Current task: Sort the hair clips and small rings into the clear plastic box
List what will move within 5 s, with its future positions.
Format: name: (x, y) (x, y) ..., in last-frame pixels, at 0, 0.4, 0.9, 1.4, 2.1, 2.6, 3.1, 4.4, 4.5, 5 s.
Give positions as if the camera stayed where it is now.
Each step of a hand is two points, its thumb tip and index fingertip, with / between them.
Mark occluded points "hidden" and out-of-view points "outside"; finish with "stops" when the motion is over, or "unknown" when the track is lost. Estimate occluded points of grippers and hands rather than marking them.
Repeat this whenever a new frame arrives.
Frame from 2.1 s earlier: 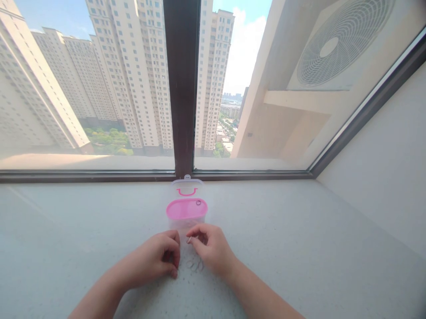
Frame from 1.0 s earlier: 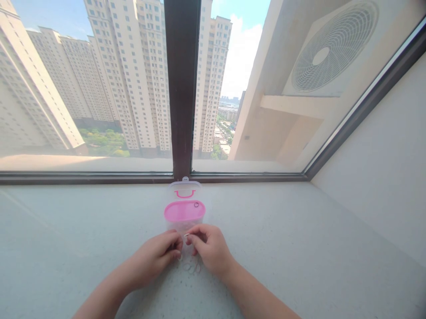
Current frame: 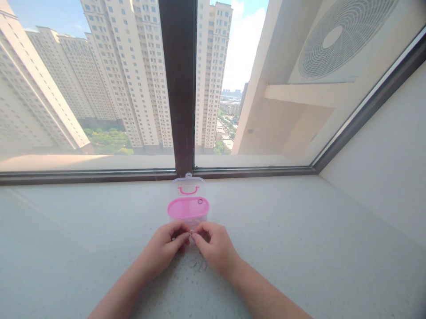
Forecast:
small metal ring: (192, 234) (190, 234) (192, 233) (194, 230) (192, 231) (194, 229) (193, 230) (196, 226) stops
left hand: (190, 235)/(190, 241) (191, 235)/(191, 239) (193, 237)/(191, 247) (191, 233)/(191, 240) (193, 236)/(191, 243) (193, 233)/(189, 241) (195, 234)/(189, 243) (195, 229)/(192, 236) stops

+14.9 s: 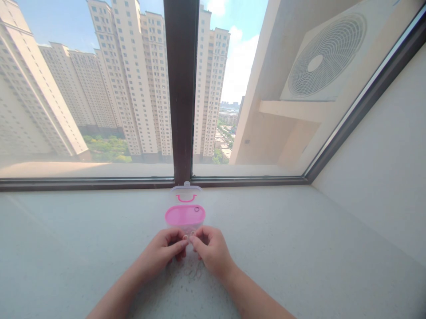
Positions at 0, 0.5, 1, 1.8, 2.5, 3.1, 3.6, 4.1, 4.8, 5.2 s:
right hand: (191, 238)/(194, 246) (191, 237)/(193, 246) (192, 235)/(192, 244) (193, 233)/(191, 242) (193, 233)/(190, 242) (190, 236)/(186, 243) stops

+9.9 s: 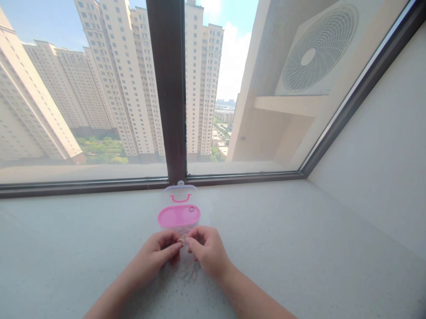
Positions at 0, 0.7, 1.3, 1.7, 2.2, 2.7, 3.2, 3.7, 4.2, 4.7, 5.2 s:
small metal ring: (185, 237) (184, 239) (185, 241) (189, 235) (189, 233) (190, 230) (192, 226) (201, 231) (197, 233) stops
small metal ring: (182, 242) (182, 245) (182, 245) (183, 239) (185, 235) (183, 229) (180, 228) (175, 233) (182, 236) stops
left hand: (184, 244)/(180, 252) (186, 245)/(183, 254) (187, 244)/(184, 253) (188, 242)/(184, 248) (188, 237)/(184, 243) (184, 231)/(182, 236) (182, 229)/(180, 235) (177, 233)/(175, 239) (183, 236)/(180, 244) stops
right hand: (187, 239)/(187, 246) (184, 240)/(186, 248) (185, 243)/(187, 249) (190, 237)/(192, 244) (191, 235)/(194, 241) (191, 230)/(193, 235) (193, 227)/(194, 232) (201, 230)/(201, 236) (198, 233)/(199, 240) stops

